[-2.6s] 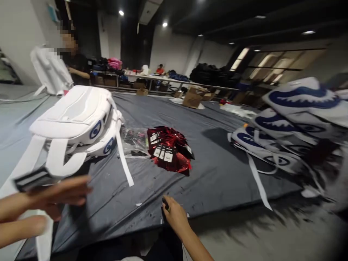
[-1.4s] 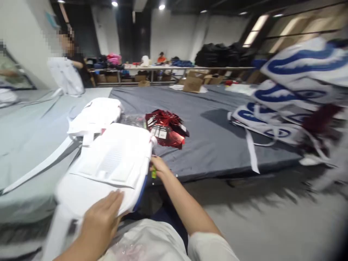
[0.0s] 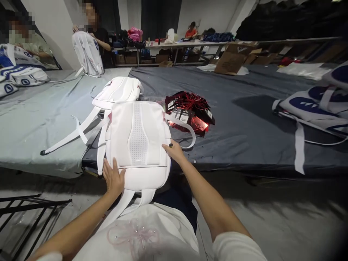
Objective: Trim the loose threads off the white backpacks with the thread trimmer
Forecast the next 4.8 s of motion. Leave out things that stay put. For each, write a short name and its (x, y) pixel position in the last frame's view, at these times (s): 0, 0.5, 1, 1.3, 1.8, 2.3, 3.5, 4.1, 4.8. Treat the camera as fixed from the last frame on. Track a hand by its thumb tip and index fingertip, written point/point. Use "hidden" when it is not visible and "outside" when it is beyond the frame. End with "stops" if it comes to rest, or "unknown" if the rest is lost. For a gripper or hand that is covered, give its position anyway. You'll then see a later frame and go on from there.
green thread trimmer: (171, 146) (174, 156) (175, 155) (175, 155) (191, 144) (176, 143) (175, 130) stops
left hand: (123, 171)/(117, 161) (168, 134)/(163, 128) (164, 131)/(159, 125) (164, 118)/(157, 116) (163, 132)/(161, 128) (162, 133)/(161, 131) (162, 133)/(159, 133) stops
right hand: (163, 145)/(163, 144) (168, 151)/(168, 145) (169, 150)/(170, 146) (169, 149)/(170, 148) (181, 140)/(183, 135) (168, 137)/(170, 135) (165, 128)/(166, 133) stops

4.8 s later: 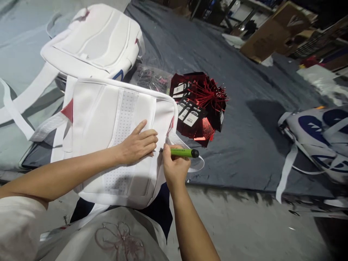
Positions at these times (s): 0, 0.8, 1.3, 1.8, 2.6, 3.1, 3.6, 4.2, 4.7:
white backpack: (120, 141) (104, 211) hidden (114, 249) (131, 189) (122, 185) (120, 183) (117, 183) (114, 184)
green thread trimmer: (181, 152) (170, 156) hidden (139, 228) (148, 171) (139, 161) (140, 160) (139, 160) (135, 159)
right hand: (165, 145)/(163, 150) (160, 158)/(160, 157) unknown

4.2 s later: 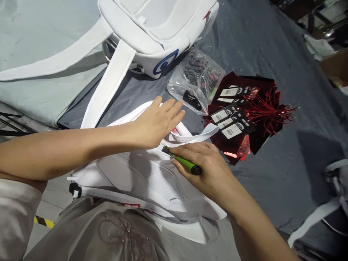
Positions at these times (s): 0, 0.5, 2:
green thread trimmer: (183, 161) (179, 159) (174, 159)
left hand: (163, 134)/(183, 112) (162, 134)/(183, 113) (155, 140)/(183, 111)

